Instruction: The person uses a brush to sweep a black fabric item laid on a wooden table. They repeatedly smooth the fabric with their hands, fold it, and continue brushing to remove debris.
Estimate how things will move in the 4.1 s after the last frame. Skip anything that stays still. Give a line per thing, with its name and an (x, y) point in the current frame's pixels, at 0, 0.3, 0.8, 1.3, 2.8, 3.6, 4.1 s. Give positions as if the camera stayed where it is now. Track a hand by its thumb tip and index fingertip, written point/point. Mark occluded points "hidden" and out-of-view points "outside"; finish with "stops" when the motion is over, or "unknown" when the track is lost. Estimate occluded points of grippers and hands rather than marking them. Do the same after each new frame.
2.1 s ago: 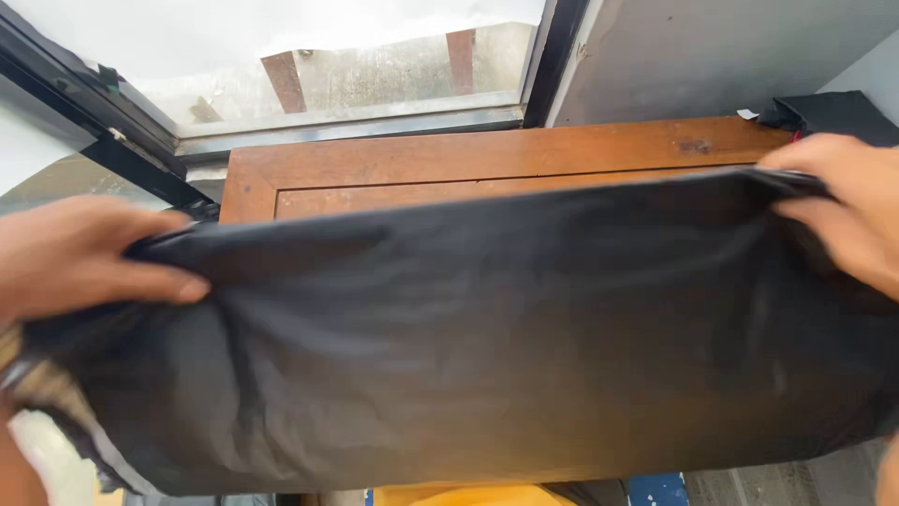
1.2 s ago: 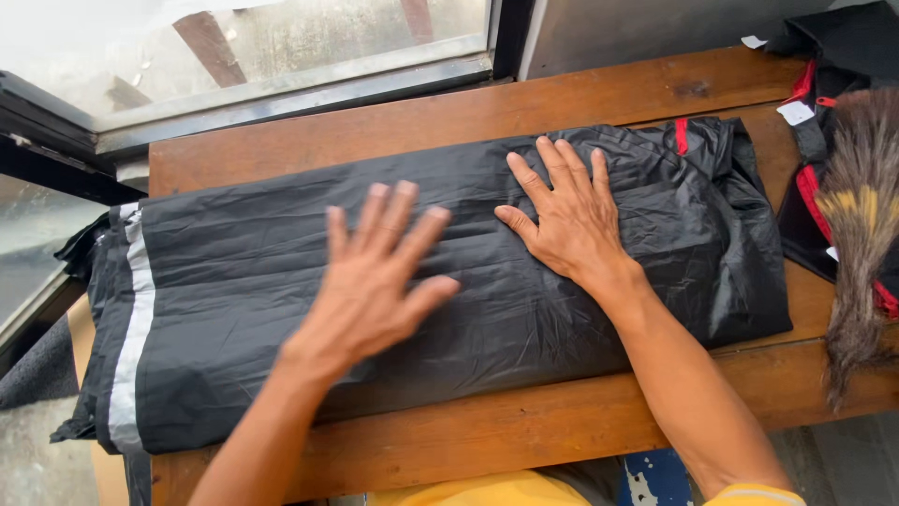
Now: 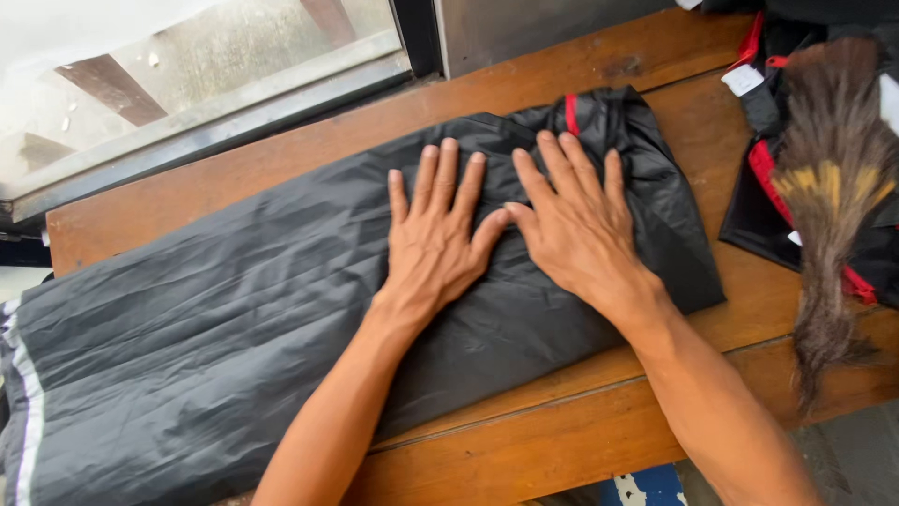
black folded raincoat with silver stripe and red tag: (358, 309) (331, 298) (337, 287) (335, 280) (323, 317) (318, 303) (325, 304)
brown and yellow feather brush: (829, 197) (829, 197) (829, 197) (829, 197) (829, 197) (807, 219) (470, 236)
left hand: (504, 216)/(479, 156) (466, 219)/(452, 162) (485, 238)/(470, 175) (496, 229)/(477, 166) (440, 210)/(426, 154) (462, 216)/(430, 149) (459, 228)/(432, 165)
right hand: (513, 208)/(519, 152) (466, 217)/(461, 163) (448, 264)/(464, 179) (465, 214)/(487, 136) (510, 292)/(564, 210) (778, 312)/(826, 272) (544, 303)/(517, 260)

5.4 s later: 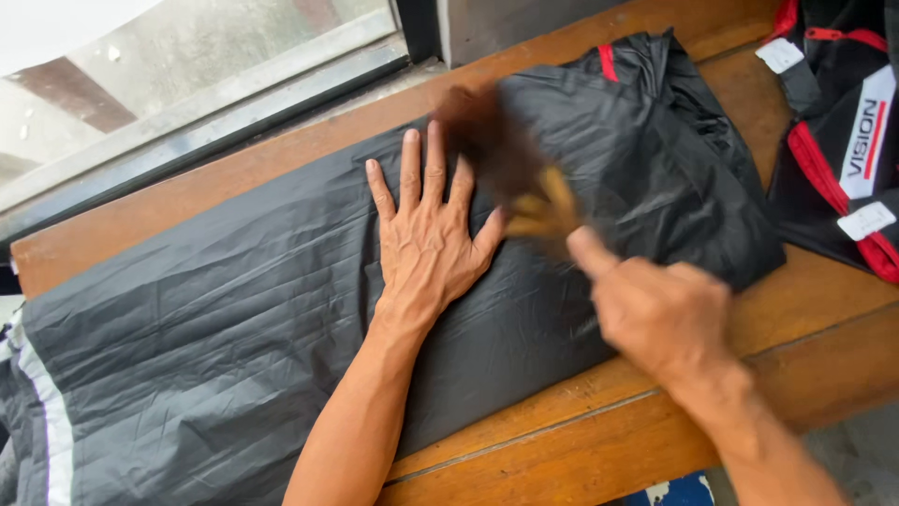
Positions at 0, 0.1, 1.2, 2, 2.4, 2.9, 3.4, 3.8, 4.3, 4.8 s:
black folded raincoat with silver stripe and red tag: (365, 302) (360, 297) (351, 309) (373, 298) (365, 290) (379, 288) (400, 281) (394, 279) (390, 281) (381, 278)
brown and yellow feather brush: (538, 208) (607, 170) (763, 250) (322, 263) (531, 114) (545, 167) (494, 210) (470, 201) (476, 199) (394, 250)
left hand: (504, 211)/(467, 150) (507, 208)/(470, 139) (513, 192)/(473, 123) (352, 216)/(299, 162) (337, 204)/(304, 160) (360, 196)/(320, 149) (301, 228)/(257, 180) (288, 255)/(244, 214) (286, 251)/(248, 210) (277, 240)/(233, 206)
right hand: (612, 267)/(575, 237) (673, 237)/(647, 202) (769, 328)/(770, 288) (428, 308)/(399, 271) (579, 176)/(569, 133) (610, 227)/(600, 186) (566, 270)/(564, 221) (548, 258)/(527, 207) (546, 247)/(539, 205) (474, 291)/(469, 244)

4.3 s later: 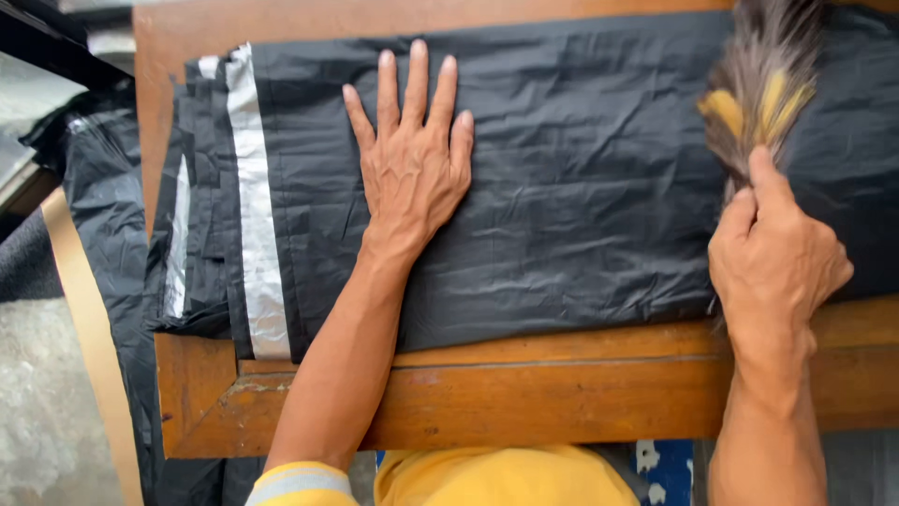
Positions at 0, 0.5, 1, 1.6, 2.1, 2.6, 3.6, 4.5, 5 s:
black folded raincoat with silver stripe and red tag: (562, 183) (561, 175) (571, 169) (563, 174) (615, 183) (568, 181) (541, 183) (572, 190) (536, 245)
brown and yellow feather brush: (756, 112) (669, 131) (408, 107) (302, 162) (584, 150) outside stops
left hand: (467, 117)/(452, 58) (468, 102)/(441, 47) (497, 139)/(466, 86) (363, 128)/(331, 71) (587, 258)/(586, 178) (508, 266)/(508, 199) (342, 104)/(333, 60) (248, 170)/(269, 122) (2, 218)/(81, 167)
right hand: (734, 197)/(738, 156) (646, 217)/(654, 172) (452, 248)/(458, 249) (482, 193)/(479, 162) (570, 250)/(574, 204) (893, 306)/outside (749, 111)/(764, 56) outside unknown

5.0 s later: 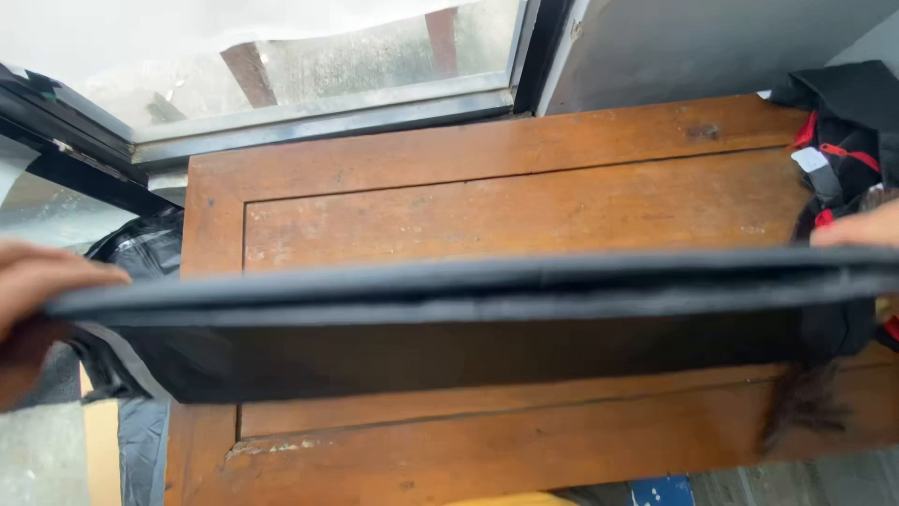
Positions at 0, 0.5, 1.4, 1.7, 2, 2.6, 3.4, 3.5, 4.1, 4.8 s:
black folded raincoat with silver stripe and red tag: (471, 316) (468, 305) (459, 330) (454, 327) (467, 318) (465, 311) (466, 298) (470, 292) (486, 279) (460, 287)
brown and yellow feather brush: (808, 401) (808, 401) (808, 401) (808, 401) (808, 401) (808, 401) (808, 401) (808, 401) (808, 401) (861, 296)
left hand: (61, 312)/(119, 275) (137, 413)/(187, 394) (231, 337)/(232, 331) (289, 323)/(280, 300) (329, 294)/(313, 284) (650, 334)/(644, 267) (626, 292)/(602, 244) (605, 287)/(604, 227) (617, 280)/(606, 217) (600, 294)/(595, 225)

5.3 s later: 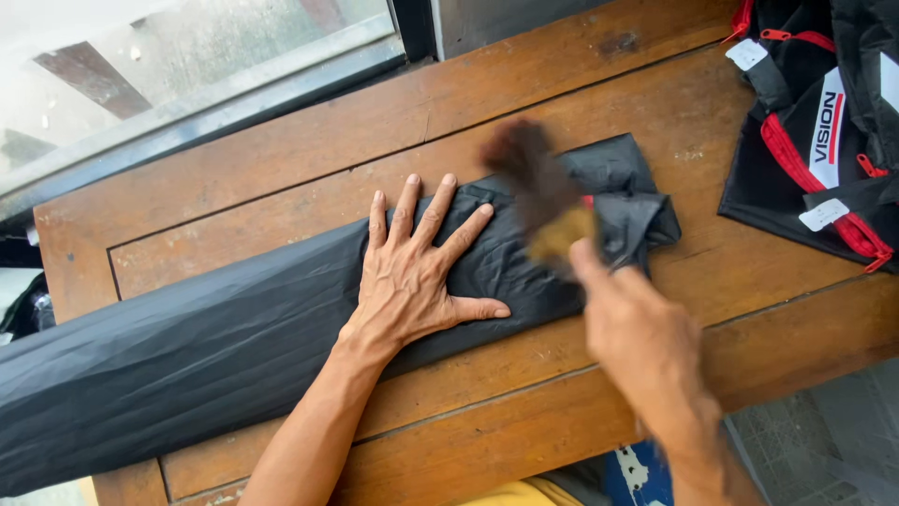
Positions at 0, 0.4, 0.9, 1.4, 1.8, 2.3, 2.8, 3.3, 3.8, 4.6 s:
black folded raincoat with silver stripe and red tag: (316, 320) (316, 324) (314, 317) (315, 315) (334, 308) (337, 308) (331, 311) (339, 313) (358, 299) (326, 291)
brown and yellow feather brush: (562, 232) (528, 249) (541, 246) (512, 264) (664, 198) (644, 203) (526, 234) (537, 234) (618, 196) (455, 231)
left hand: (509, 314)/(491, 207) (509, 313)/(483, 216) (510, 314)/(490, 209) (505, 315)/(460, 230) (524, 302)/(502, 195) (428, 260)/(421, 192) (424, 256)/(411, 195) (439, 248)/(421, 187) (352, 235)/(343, 218) (349, 212)/(342, 215)
right hand: (591, 296)/(578, 245) (567, 305)/(548, 262) (579, 306)/(559, 267) (545, 317)/(519, 275) (674, 260)/(671, 219) (660, 260)/(649, 219) (553, 288)/(530, 252) (562, 287)/(548, 248) (618, 257)/(614, 214) (464, 286)/(451, 248)

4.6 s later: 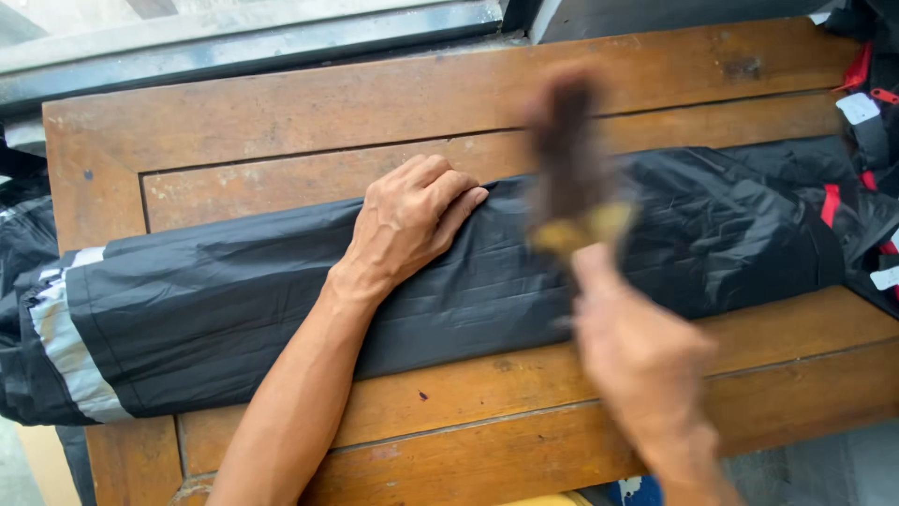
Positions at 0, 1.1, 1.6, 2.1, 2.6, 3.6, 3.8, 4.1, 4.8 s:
black folded raincoat with silver stripe and red tag: (435, 274) (452, 273) (452, 274) (448, 274) (429, 262) (423, 267) (427, 271) (429, 278) (392, 282)
brown and yellow feather brush: (580, 232) (626, 229) (677, 209) (442, 256) (409, 250) (549, 197) (349, 259) (317, 303) (81, 270)
left hand: (483, 191)/(467, 192) (484, 186)/(473, 188) (435, 197)/(422, 188) (400, 194)/(399, 185) (320, 196)/(306, 196) (330, 192)/(317, 192) (316, 195)/(311, 192) (297, 195)/(282, 185) (186, 318)/(121, 272)
right hand: (590, 294)/(592, 252) (627, 297)/(636, 249) (673, 269)/(674, 228) (455, 317)/(446, 268) (440, 303)/(419, 255) (533, 253)/(546, 215) (349, 320)/(348, 269) (342, 282)/(347, 276) (388, 237)/(383, 195)

